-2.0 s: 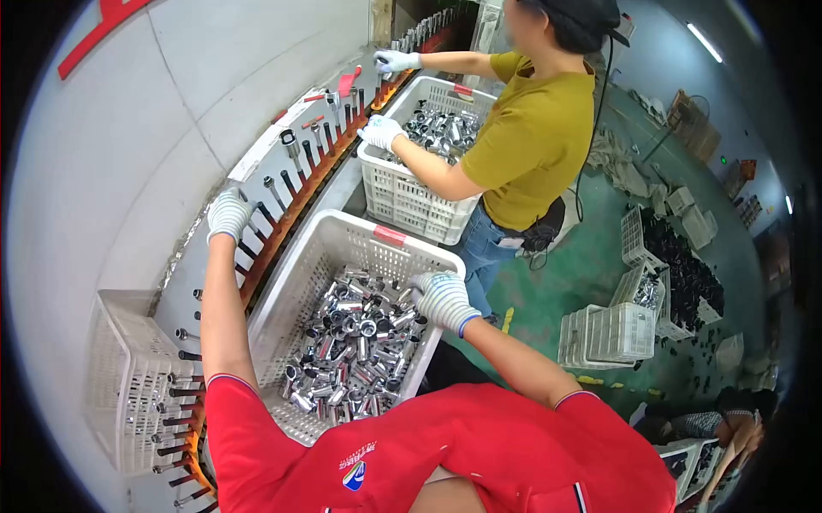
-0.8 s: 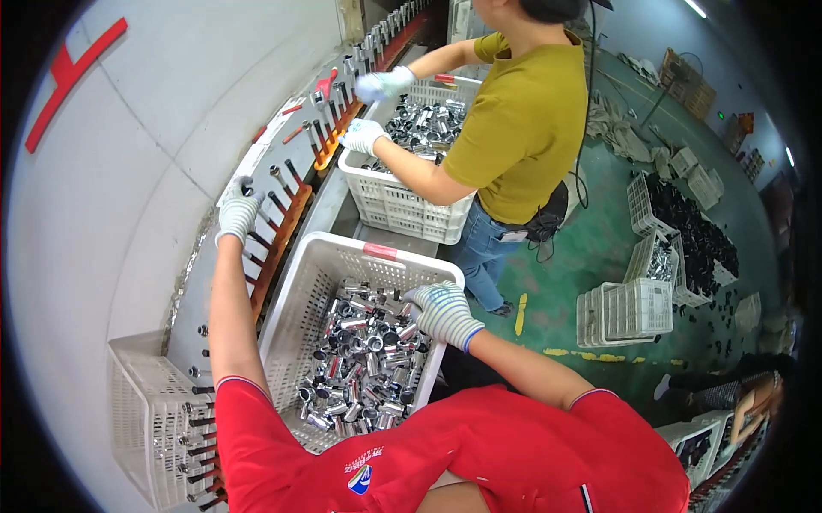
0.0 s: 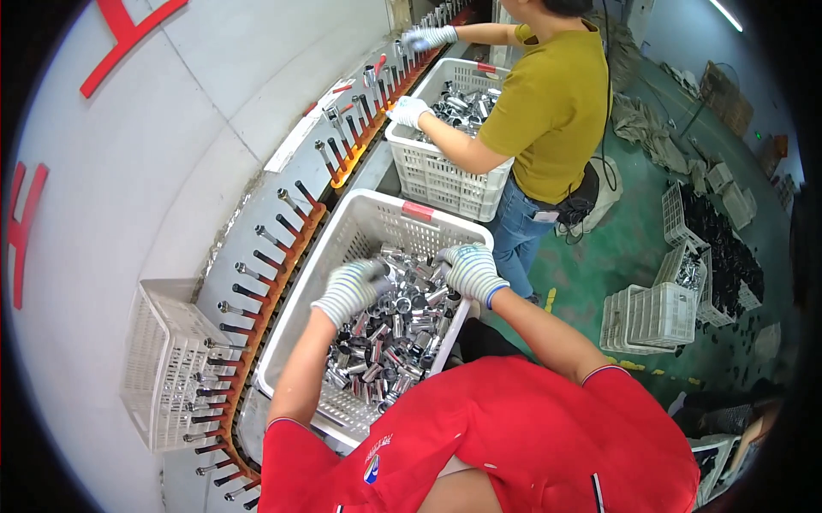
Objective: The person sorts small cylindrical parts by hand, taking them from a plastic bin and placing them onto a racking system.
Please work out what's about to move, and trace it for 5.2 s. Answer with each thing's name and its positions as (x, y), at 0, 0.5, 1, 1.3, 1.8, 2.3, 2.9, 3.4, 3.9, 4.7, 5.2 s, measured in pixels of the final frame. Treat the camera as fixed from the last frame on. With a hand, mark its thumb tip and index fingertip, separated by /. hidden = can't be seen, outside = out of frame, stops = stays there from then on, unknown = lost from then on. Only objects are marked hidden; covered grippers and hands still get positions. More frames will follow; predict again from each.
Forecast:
chrome socket: hidden (307, 142) (280, 146) (298, 131) (319, 269) hidden hidden hidden hidden hidden hidden
chrome socket: hidden hidden hidden hidden hidden (307, 148) (281, 195) hidden hidden hidden hidden
chrome socket: hidden hidden hidden hidden hidden hidden (321, 131) (298, 182) hidden hidden hidden
chrome socket: hidden hidden hidden hidden hidden hidden hidden hidden (351, 94) (328, 145) (312, 191)
left hand: (386, 283)/(381, 270) (313, 242)/(317, 239) (292, 156)/(273, 143) (307, 142)/(298, 134) (321, 267)/(318, 263) (259, 351)/(262, 359) stops
right hand: (444, 267)/(444, 262) (440, 265)/(439, 260) (442, 263)/(439, 256) (439, 269)/(436, 262) (442, 272)/(441, 267) (382, 237)/(373, 203) (281, 197)/(268, 195) (298, 189)/(298, 184) (297, 138)/(298, 125) (319, 159)/(322, 144) (315, 206)/(306, 185)

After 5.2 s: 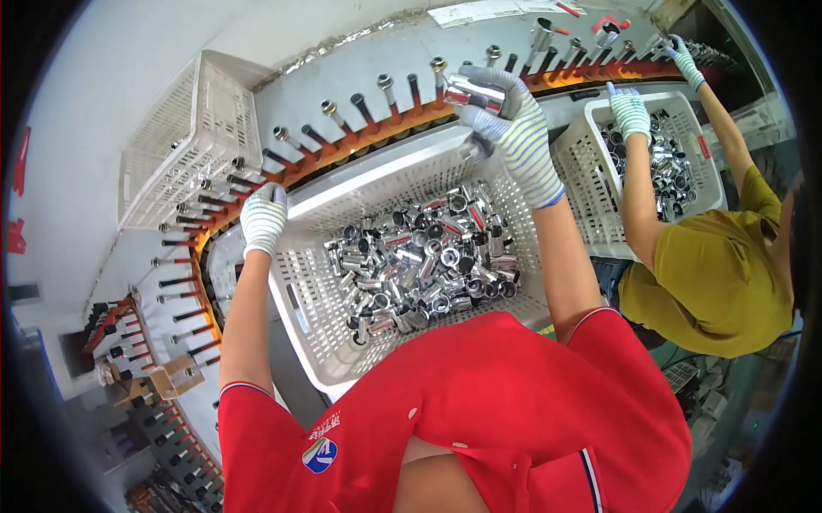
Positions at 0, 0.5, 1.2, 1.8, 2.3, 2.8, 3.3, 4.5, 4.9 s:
chrome socket: (542, 35) (542, 35) (362, 55) (390, 78) hidden hidden hidden hidden hidden
chrome socket: hidden hidden hidden (517, 36) (436, 30) hidden hidden hidden hidden
chrome socket: hidden hidden hidden hidden (614, 36) (614, 36) (476, 119) hidden hidden
chrome socket: hidden hidden hidden hidden hidden hidden hidden (562, 27) (508, 50)
right hand: (463, 111)/(472, 77) (467, 109)/(479, 78) (354, 66)/(355, 54) (376, 94)/(384, 74) (422, 45)/(427, 36) (557, 31)/(582, 16) (457, 130)/(473, 131) (554, 20)/(576, 10) (499, 54)/(502, 52)

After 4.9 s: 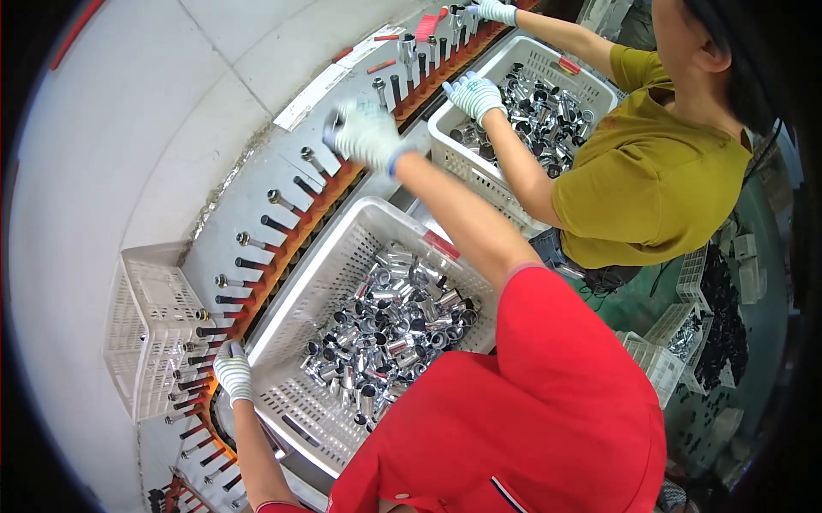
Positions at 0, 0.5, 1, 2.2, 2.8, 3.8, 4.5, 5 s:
chrome socket: (407, 49) (407, 49) (325, 107) hidden hidden hidden hidden hidden
chrome socket: hidden hidden hidden (337, 117) (280, 196) hidden hidden hidden
chrome socket: hidden hidden hidden (413, 51) (413, 51) (346, 174) (374, 156) (397, 152)
left hand: (232, 343)/(234, 343) (227, 341)/(229, 340) (228, 344)/(231, 345) (245, 332)/(245, 331) (239, 338)/(240, 338) (241, 340)/(243, 340) (235, 319)/(235, 312) (216, 235)/(216, 230)
right hand: (329, 139)/(333, 133) (322, 126)/(332, 95) (326, 105)/(315, 92) (453, 71)/(458, 58) (262, 221)/(264, 210) (310, 279)/(288, 217) (374, 236)/(330, 239) (383, 238)/(373, 208)

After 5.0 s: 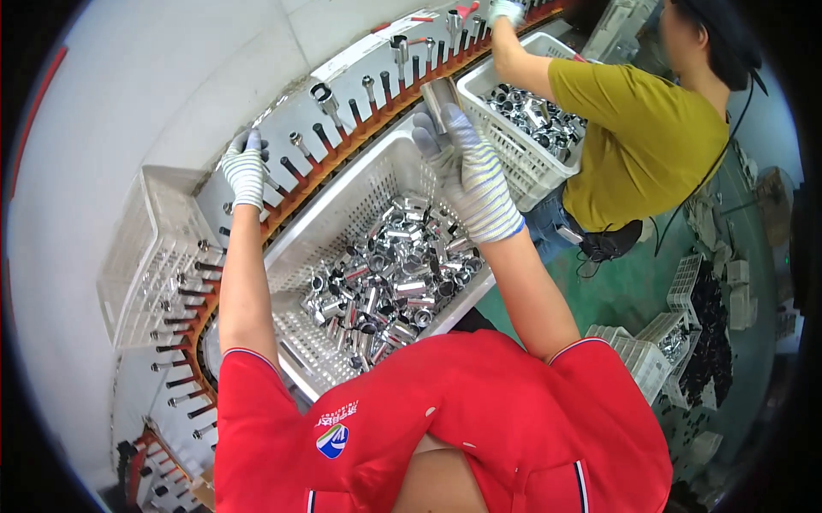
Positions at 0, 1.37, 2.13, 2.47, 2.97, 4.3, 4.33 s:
chrome socket: (441, 103) (462, 242) (486, 221) (490, 226) (495, 229) hidden hidden
chrome socket: (325, 99) (263, 118) (307, 253) (335, 271) hidden hidden hidden
chrome socket: (399, 50) (399, 50) (276, 228) (306, 240) hidden hidden hidden
left hand: (264, 134)/(264, 131) (291, 122)/(277, 120) (258, 222)/(282, 216) (283, 225)/(302, 218) (268, 139)/(260, 125) (265, 180)/(244, 166) (269, 166)/(246, 149)
right hand: (451, 112)/(442, 97) (445, 265)/(456, 231) (458, 267)/(469, 236) (456, 266)/(468, 234) (451, 264)/(465, 231) (464, 229)/(459, 213) (473, 236)/(468, 221)

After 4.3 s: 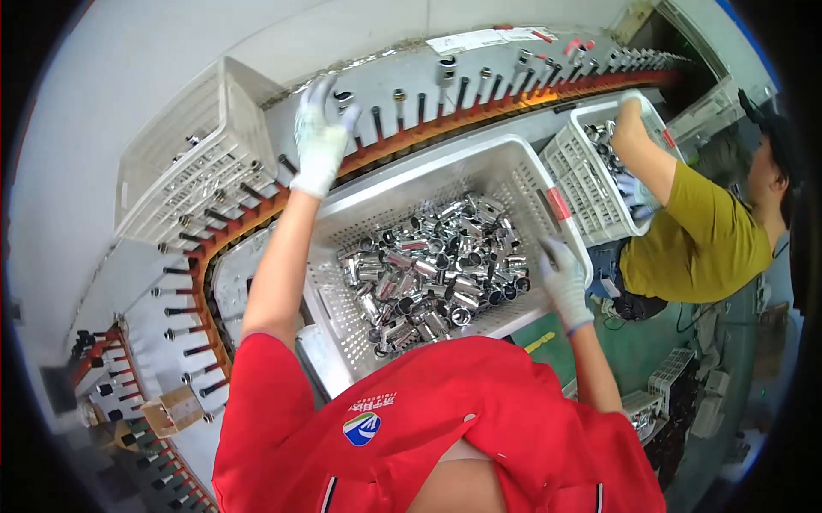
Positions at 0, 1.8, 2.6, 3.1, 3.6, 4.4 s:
chrome socket: hidden hidden (446, 66) (514, 23) (509, 105) (489, 179)
left hand: (360, 111)/(340, 85) (408, 65)/(412, 51) (443, 140)/(441, 129) (523, 39)/(516, 22) (516, 118)/(512, 107) (495, 165)/(495, 174)
right hand: (535, 248)/(533, 232) (563, 245)/(559, 231) (554, 257)/(549, 243) (559, 247)/(557, 233) (542, 261)/(540, 247) (548, 246)/(546, 234)

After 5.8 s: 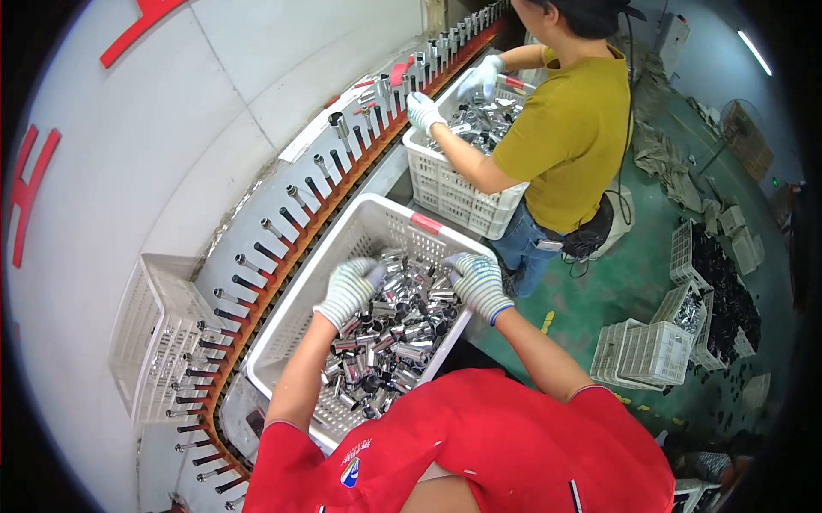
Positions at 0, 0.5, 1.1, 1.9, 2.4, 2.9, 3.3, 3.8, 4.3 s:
chrome socket: hidden hidden hidden hidden hidden (414, 377) (300, 290) (219, 252) (309, 327)
left hand: (382, 271)/(380, 270) (307, 150)/(289, 130) (329, 151)/(324, 144) (428, 365)/(445, 339) (345, 367)/(339, 356) (415, 398)/(418, 389) (311, 291)/(313, 285) (234, 249)/(219, 234) (321, 326)/(314, 318)
right hand: (453, 274)/(448, 266) (456, 261)/(449, 254) (451, 278)/(443, 271) (462, 267)/(454, 260) (461, 263)/(452, 257) (468, 259)/(460, 252) (394, 314)/(387, 313) (385, 348)/(384, 347) (376, 338)/(377, 330)

